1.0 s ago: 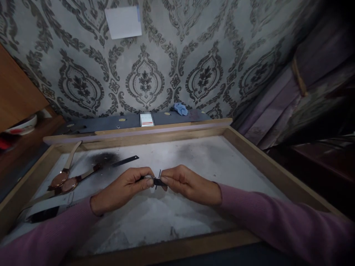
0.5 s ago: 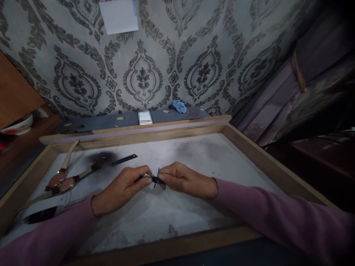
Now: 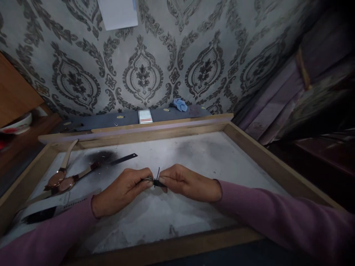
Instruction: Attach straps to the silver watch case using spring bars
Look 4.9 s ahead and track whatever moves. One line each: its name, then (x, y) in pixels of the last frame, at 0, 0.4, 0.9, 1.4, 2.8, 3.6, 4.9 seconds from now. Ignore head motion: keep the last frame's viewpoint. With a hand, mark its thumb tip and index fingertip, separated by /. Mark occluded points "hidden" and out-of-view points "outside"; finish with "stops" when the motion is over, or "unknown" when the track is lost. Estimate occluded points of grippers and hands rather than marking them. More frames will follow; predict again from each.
silver watch case with long strap: (149, 179) (149, 176) (148, 171) (148, 171) (148, 175) (148, 173) (172, 201)
short black buckle strap: (159, 183) (159, 180) (159, 174) (159, 173) hidden (197, 171) (198, 171)
left hand: (156, 182)/(150, 192) (156, 177)/(154, 188) (154, 171)/(154, 182) (154, 170)/(154, 181) (152, 179)/(148, 188) (152, 179)/(148, 181) (183, 181)/(191, 183)
right hand: (155, 181)/(168, 194) (154, 180)/(167, 190) (157, 170)/(165, 186) (157, 170)/(165, 185) (186, 167)/(187, 170) (199, 156)/(189, 151) (202, 174)/(200, 172)

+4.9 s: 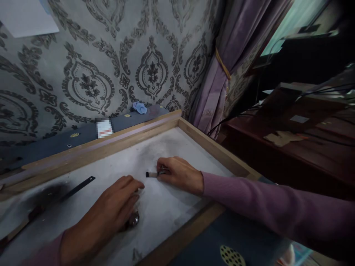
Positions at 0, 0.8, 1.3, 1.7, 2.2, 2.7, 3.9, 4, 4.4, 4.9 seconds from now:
silver watch case with long strap: (134, 218) (137, 228) (137, 228) (137, 228) (137, 228) (137, 228) (137, 228) (137, 228) (137, 228) (134, 218)
short black buckle strap: (156, 174) (157, 169) (158, 169) (157, 169) (155, 170) (154, 173) (144, 180) (144, 179) (138, 184) (127, 192)
small black strap keeper loop: (148, 174) hidden hidden hidden hidden hidden (110, 194) stops
left hand: (137, 194)/(147, 192) (145, 174)/(150, 178) (143, 174)/(146, 171) (143, 176)/(147, 175) (145, 174)/(147, 178) (145, 174)/(148, 177) (96, 218)/(104, 220) (96, 217)/(104, 219) (82, 208)/(91, 208) (97, 200)/(104, 204)
right hand: (160, 177)/(159, 174) (160, 177)/(160, 174) (161, 177)/(160, 175) (161, 176)/(159, 175) (160, 175)/(159, 178) (160, 174)/(161, 177) (153, 175)/(150, 172) (154, 174)/(151, 172) (139, 197)/(139, 193) (132, 231)/(129, 224)

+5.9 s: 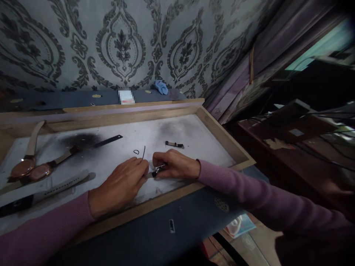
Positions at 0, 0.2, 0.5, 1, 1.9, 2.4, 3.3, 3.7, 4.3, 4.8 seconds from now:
silver watch case with long strap: (159, 169) (157, 168) (151, 159) (142, 141) (145, 140) (144, 142) (138, 139) (141, 148) (141, 139) (136, 141)
left hand: (143, 177)/(145, 180) (148, 175)/(148, 178) (146, 163)/(146, 168) (139, 147)/(139, 151) (139, 145)/(143, 152) (143, 149)/(139, 158) (130, 144)/(135, 147) (131, 146)/(135, 149) (139, 143)/(137, 143) (140, 138)/(135, 140)
right hand: (155, 180)/(159, 169) (153, 176)/(155, 170) (149, 161)/(152, 162) (139, 134)/(147, 143) (142, 135)/(149, 144) (142, 136)/(146, 146) (142, 136)/(140, 139) (140, 148)/(138, 147) (140, 145)/(145, 140) (143, 141)/(142, 143)

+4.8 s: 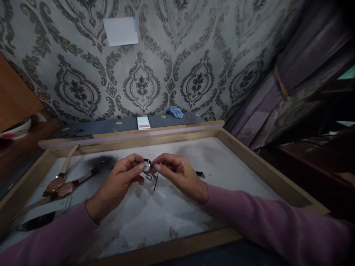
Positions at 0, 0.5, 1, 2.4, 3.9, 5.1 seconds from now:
silver watch case with long strap: (146, 166) (146, 170) (145, 171) (144, 173) stops
thin silver metal pin: (164, 163) (163, 166) (161, 169) (160, 163) (154, 170) (153, 170)
left hand: (149, 164)/(146, 165) (150, 165)/(150, 166) (152, 170)/(150, 175) (150, 173)/(150, 175) (149, 171)/(148, 174) (148, 169)/(147, 173)
right hand: (152, 167)/(153, 169) (150, 177)/(155, 175) (153, 173)/(154, 178) (158, 166)/(153, 169) (157, 172)/(146, 173) (156, 171)/(152, 181)

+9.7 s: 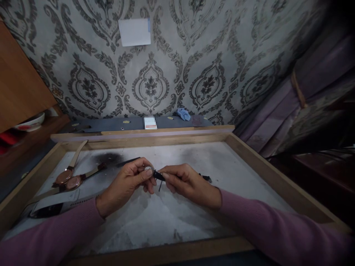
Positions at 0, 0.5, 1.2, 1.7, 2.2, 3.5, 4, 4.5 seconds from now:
silver watch case with long strap: (149, 171) (148, 169) (148, 170) (149, 172) (148, 172) (151, 174) (151, 175) (153, 177)
left hand: (156, 170)/(153, 173) (155, 168)/(153, 172) (155, 171)/(153, 175) (155, 173)/(153, 177) (154, 172)/(153, 177) (158, 176)/(157, 179) (158, 175)/(158, 176) (163, 180)/(159, 182)
right hand: (162, 175)/(156, 185) (161, 173)/(160, 185) (160, 174)/(161, 186) (160, 175)/(159, 188) (159, 176)/(159, 189) (161, 178)/(165, 196) (160, 174)/(165, 176) (156, 175)/(161, 175)

